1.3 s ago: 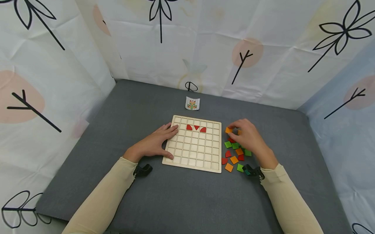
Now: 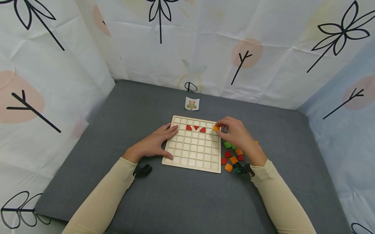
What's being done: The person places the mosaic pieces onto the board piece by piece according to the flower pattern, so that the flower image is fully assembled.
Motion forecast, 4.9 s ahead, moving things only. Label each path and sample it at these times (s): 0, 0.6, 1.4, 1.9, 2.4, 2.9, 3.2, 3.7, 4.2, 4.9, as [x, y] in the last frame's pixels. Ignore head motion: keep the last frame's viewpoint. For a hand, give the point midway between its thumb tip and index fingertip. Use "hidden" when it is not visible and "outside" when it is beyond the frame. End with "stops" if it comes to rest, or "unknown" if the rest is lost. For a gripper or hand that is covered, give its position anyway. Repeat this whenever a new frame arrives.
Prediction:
orange square mosaic tile: [216, 128] [209, 128] [202, 129] [196, 130] [192, 131] [189, 133] stops
right hand: [216, 131] [208, 129] [200, 130] [194, 131] [190, 133] [188, 134] [188, 134] [188, 134] [188, 134] [195, 132]

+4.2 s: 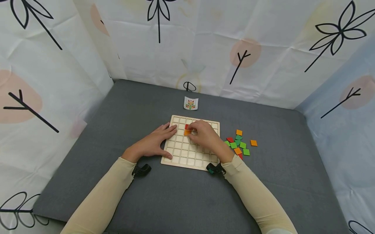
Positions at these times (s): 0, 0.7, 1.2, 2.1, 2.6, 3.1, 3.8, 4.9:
right hand: [187, 133] [194, 132] [207, 129] [227, 126] [236, 126] [241, 128] [242, 131] [240, 134]

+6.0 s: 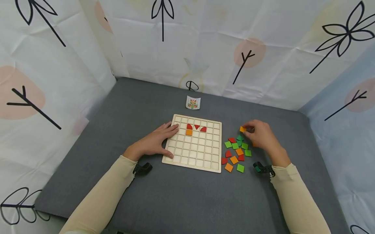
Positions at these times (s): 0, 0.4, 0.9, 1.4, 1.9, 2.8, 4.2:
orange square mosaic tile: [243, 129] [240, 128] [234, 127] [228, 126] [222, 125] [210, 127] [198, 131]
right hand: [244, 132] [241, 130] [235, 130] [228, 129] [222, 127] [209, 129] [197, 133]

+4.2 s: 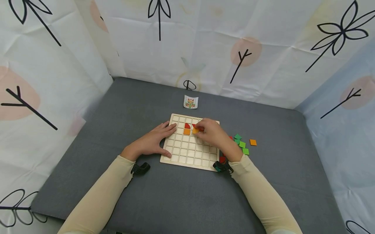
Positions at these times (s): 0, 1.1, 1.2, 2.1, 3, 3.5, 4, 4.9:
right hand: [195, 132] [193, 133] [194, 132] [221, 130] [252, 133] [259, 137] [258, 141] [254, 143]

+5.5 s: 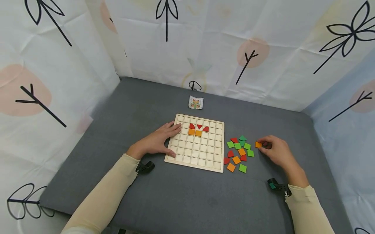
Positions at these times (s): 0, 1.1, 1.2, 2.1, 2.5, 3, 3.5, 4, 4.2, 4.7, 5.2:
orange square mosaic tile: [258, 144] [255, 139] [254, 138] [241, 134] [235, 132] [228, 131] [222, 130] [216, 131] [214, 131] [210, 132] [206, 133]
right hand: [259, 147] [256, 141] [255, 141] [242, 136] [235, 134] [228, 133] [222, 132] [215, 132] [213, 132] [209, 134] [205, 134]

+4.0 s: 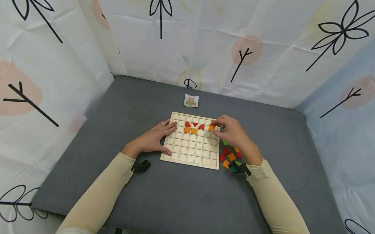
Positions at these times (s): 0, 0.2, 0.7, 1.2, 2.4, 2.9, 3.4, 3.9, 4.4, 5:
orange square mosaic tile: [212, 128] [210, 128] [206, 130] [202, 131] stops
right hand: [211, 130] [209, 130] [204, 131] [200, 132] [202, 134] [205, 132] [225, 129] [238, 135] [240, 144] [237, 150]

